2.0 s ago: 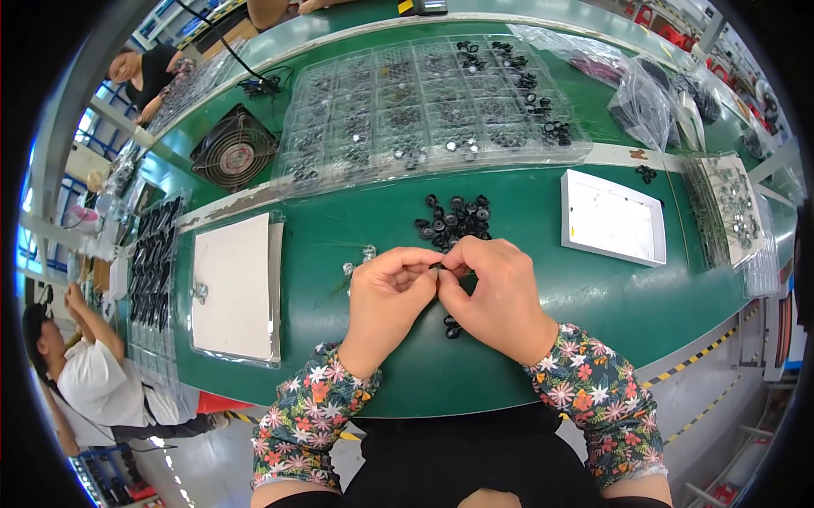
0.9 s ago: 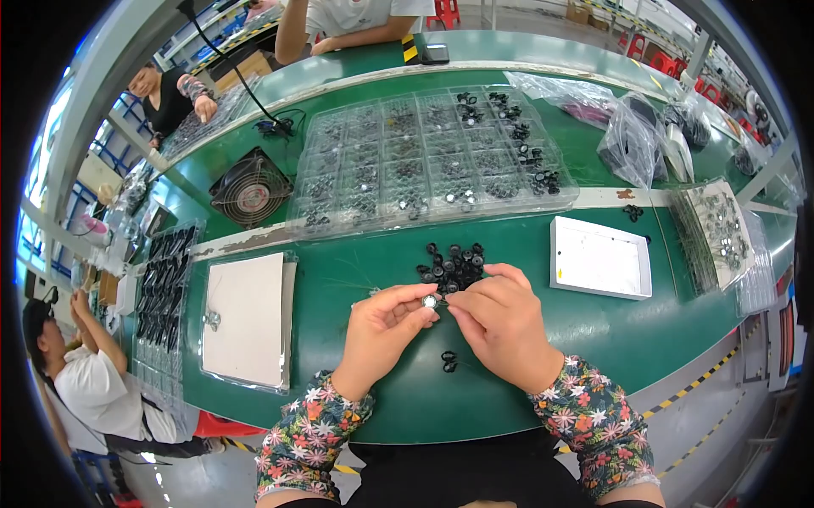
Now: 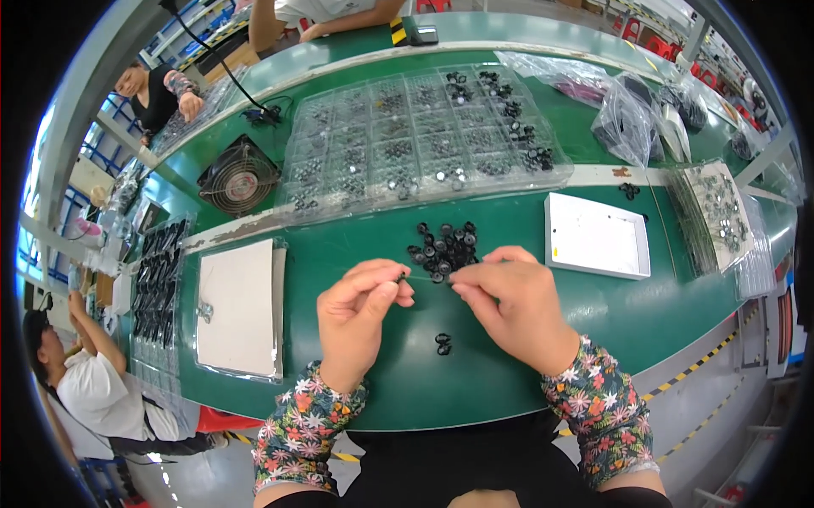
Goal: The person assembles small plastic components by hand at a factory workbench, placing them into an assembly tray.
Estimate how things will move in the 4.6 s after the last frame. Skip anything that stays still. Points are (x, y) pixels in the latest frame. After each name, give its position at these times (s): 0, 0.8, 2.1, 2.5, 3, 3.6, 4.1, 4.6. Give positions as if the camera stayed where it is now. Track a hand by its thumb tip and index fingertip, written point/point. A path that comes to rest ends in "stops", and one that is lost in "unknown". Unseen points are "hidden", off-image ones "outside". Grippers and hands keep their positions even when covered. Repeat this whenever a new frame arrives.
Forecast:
black plastic cap with silver speaker fitted: (402, 276) (444, 326) hidden (445, 330) stops
small silver wired speaker disc: hidden hidden (402, 284) (427, 270) hidden hidden (419, 303) (422, 304)
small white backing ring: hidden hidden hidden (427, 270) hidden hidden (419, 303) (422, 304)
left hand: (395, 290)/(404, 272) (448, 332)/(455, 316) (406, 293)/(412, 260) (375, 282)/(378, 254) (386, 300)/(398, 275) (410, 315)/(417, 293) (420, 313)/(422, 289) (428, 314)/(422, 296)
right hand: (465, 284)/(467, 282) (480, 301)/(480, 298) (421, 284)/(424, 281) (444, 269)/(442, 268) (446, 295)/(444, 287) (435, 317)/(426, 297) (440, 311)/(440, 300) (442, 307)/(444, 302)

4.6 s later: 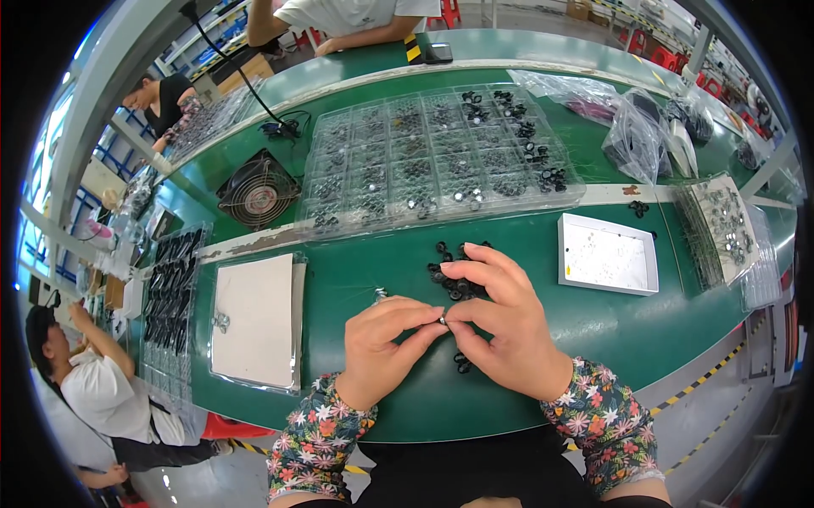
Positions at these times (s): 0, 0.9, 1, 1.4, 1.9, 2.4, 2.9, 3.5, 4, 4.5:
small white backing ring: (443, 320) (451, 322) (453, 321) (460, 319) (468, 315) hidden hidden hidden hidden hidden
left hand: (448, 330)/(443, 312) (455, 330)/(452, 316) (455, 330)/(453, 316) (460, 334)/(457, 323) (454, 335)/(451, 312) (426, 309)/(438, 306) (442, 315)/(455, 319) (452, 322)/(454, 307) (443, 324)/(438, 304) (442, 326)/(442, 308)
right hand: (462, 323)/(465, 318) (470, 326)/(472, 324) (470, 326)/(475, 324) (468, 330)/(472, 328) (492, 313)/(497, 311) (600, 228)/(604, 222) (465, 329)/(465, 314) (467, 315)/(470, 309) (456, 313)/(459, 308) (461, 321)/(464, 312)

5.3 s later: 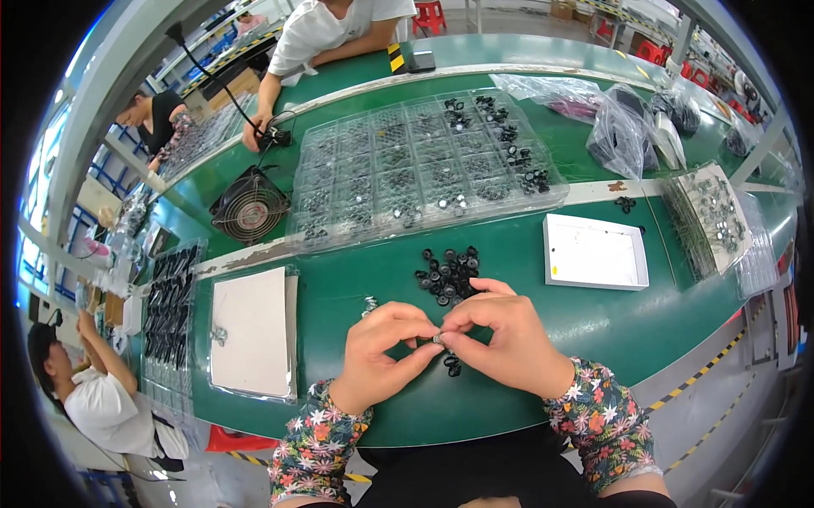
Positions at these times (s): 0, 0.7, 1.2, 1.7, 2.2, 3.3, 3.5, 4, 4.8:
small silver wired speaker disc: (438, 338) (434, 334) (439, 356) (454, 347) (476, 284) (444, 326) (445, 327) (446, 329) (440, 326)
left hand: (443, 345)/(440, 332) (438, 343)/(436, 326) (444, 363)/(439, 349) (440, 349)/(432, 320) (424, 278)/(424, 269) (438, 342)/(441, 316) (438, 343)/(442, 317) (439, 343)/(445, 321) (439, 334)/(441, 319)
right hand: (452, 337)/(456, 334) (449, 343)/(451, 333) (455, 366)/(449, 357) (471, 342)/(465, 337) (485, 290)/(478, 280) (459, 334)/(456, 314) (459, 335)/(456, 315) (463, 337)/(459, 318) (463, 342)/(453, 317)

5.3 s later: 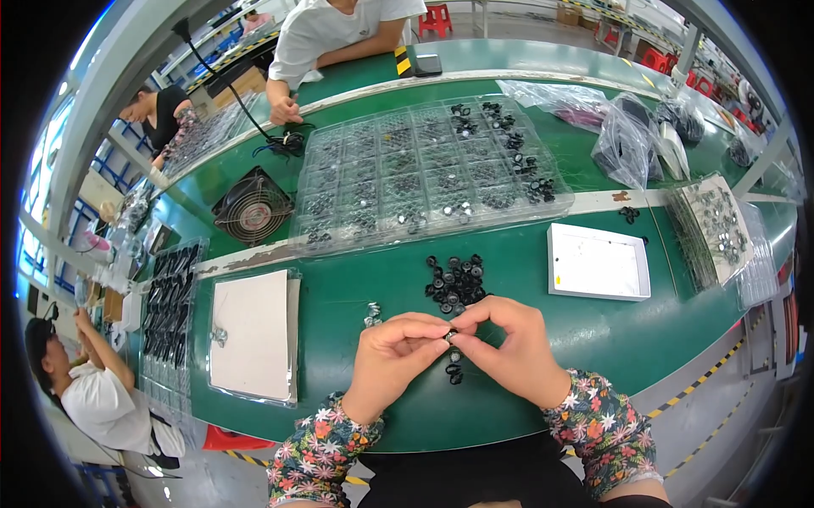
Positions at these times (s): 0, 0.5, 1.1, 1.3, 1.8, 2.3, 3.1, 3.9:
small silver wired speaker disc: (452, 337) (451, 337) (444, 329) (444, 328) (444, 328) (444, 328) (433, 323) hidden
black plastic cap: (450, 334) (451, 337) (444, 329) (444, 327) (444, 330) (444, 329) (433, 324) (454, 344)
left hand: (447, 347)/(452, 330) (449, 352)/(456, 335) (437, 334)/(443, 319) (444, 337)/(449, 318) (445, 337)/(448, 327) (444, 338)/(458, 311) (439, 337)/(446, 309) (455, 350)/(462, 336)
right hand: (461, 339)/(465, 325) (458, 341)/(463, 330) (459, 332)/(460, 327) (462, 330)/(465, 326) (460, 336)/(464, 332) (464, 328)/(462, 321) (466, 331)/(466, 330) (487, 334)/(482, 328)

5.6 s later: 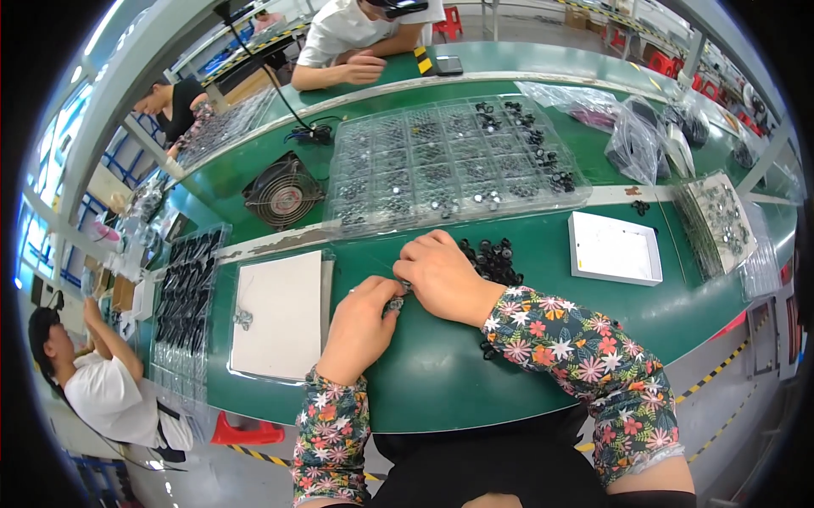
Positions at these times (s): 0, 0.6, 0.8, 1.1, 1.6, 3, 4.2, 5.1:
small silver wired speaker disc: hidden hidden hidden hidden (412, 284) (417, 288) (416, 287) (432, 282)
left hand: (396, 311)/(402, 295) (401, 308)/(412, 290) (398, 307)/(410, 289) (399, 304)/(410, 290) (400, 304)/(413, 291) (415, 296)/(410, 286) stops
right hand: (421, 279)/(413, 279) (421, 279)/(418, 276) (421, 281)/(417, 275) (424, 281)/(420, 276) (429, 284)/(428, 279) (430, 292)/(429, 286) (427, 287)/(428, 279) (445, 283)/(448, 277)

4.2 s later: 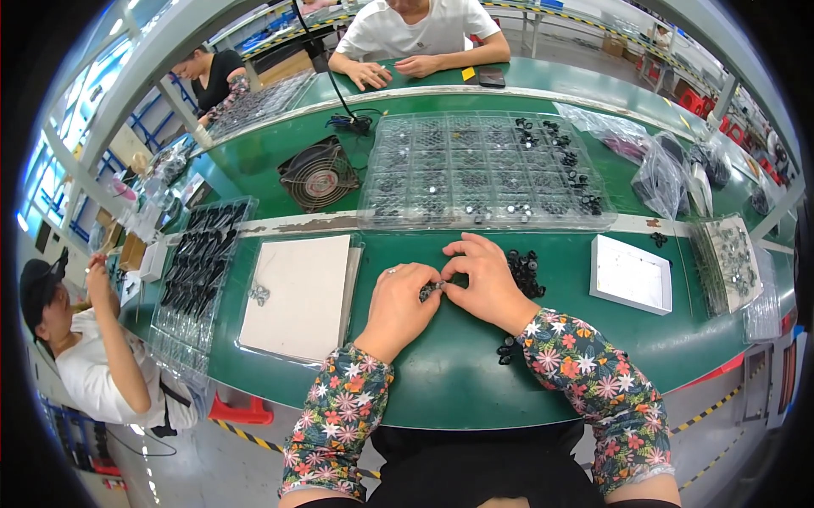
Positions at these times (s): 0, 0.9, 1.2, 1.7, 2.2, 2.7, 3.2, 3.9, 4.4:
small silver wired speaker disc: (441, 286) (459, 283) (467, 278) (467, 282) (493, 270) (528, 255) (509, 295) (493, 296) (502, 301)
left hand: (441, 290)/(439, 281) (442, 292)/(439, 286) (439, 291)/(434, 286) (437, 289)/(433, 285) (430, 291)/(426, 286) (419, 307)/(423, 254) (511, 301)/(507, 289) (494, 297)/(495, 290) (498, 305)/(505, 295)
right hand: (452, 287)/(454, 280) (471, 286)/(475, 280) (490, 270)/(493, 264) (472, 290)/(474, 277) (490, 256)/(492, 248) (539, 255)/(539, 249) (524, 296)/(521, 292) (547, 279)/(542, 274) (525, 312)/(530, 301)

